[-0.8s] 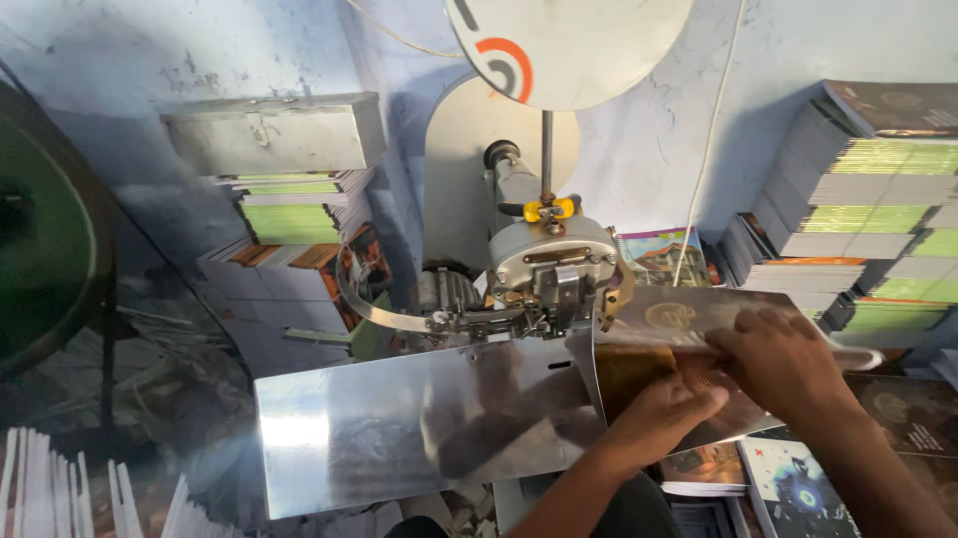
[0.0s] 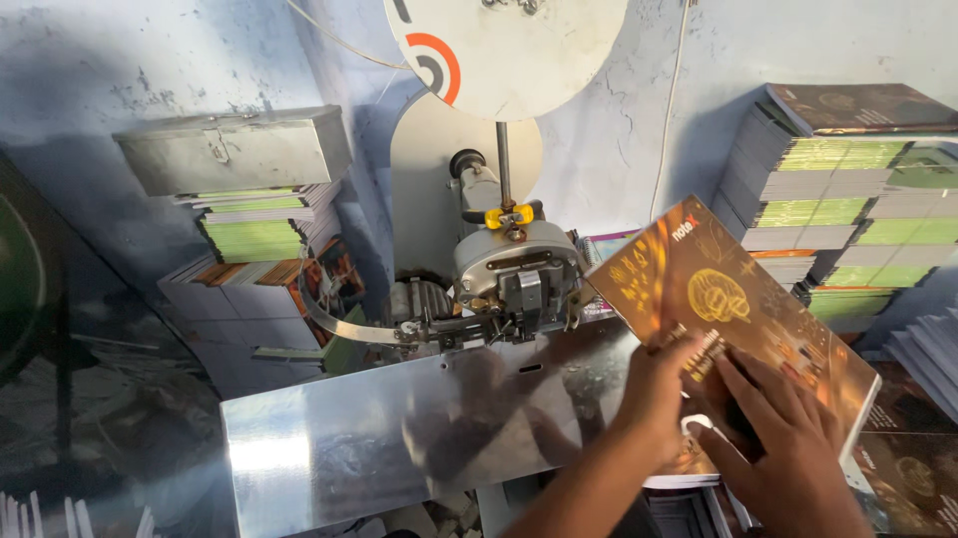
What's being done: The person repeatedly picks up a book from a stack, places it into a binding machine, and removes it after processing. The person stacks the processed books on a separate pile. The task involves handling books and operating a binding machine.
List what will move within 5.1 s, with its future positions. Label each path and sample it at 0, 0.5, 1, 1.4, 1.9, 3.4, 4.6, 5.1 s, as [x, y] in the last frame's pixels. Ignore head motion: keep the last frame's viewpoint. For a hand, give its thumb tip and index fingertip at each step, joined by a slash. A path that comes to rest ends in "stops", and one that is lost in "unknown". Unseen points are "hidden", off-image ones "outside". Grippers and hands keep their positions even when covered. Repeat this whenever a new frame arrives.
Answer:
brown noteX notebook with gold brain cover: [730, 341] [718, 329] [741, 330] [816, 353] [765, 395] hidden hidden hidden
left hand: [701, 339]/[706, 338] [643, 317]/[646, 309] [675, 337]/[668, 308] [655, 353]/[641, 330] [624, 368]/[609, 349] [516, 405]/[511, 365] [387, 419]/[376, 378] [314, 432]/[295, 396]
right hand: [705, 427]/[726, 359] [809, 424]/[792, 397] [822, 438]/[812, 432] [882, 452]/[878, 441] [806, 445]/[803, 439] [575, 394]/[574, 360] [403, 398]/[381, 362] [386, 397]/[386, 356]

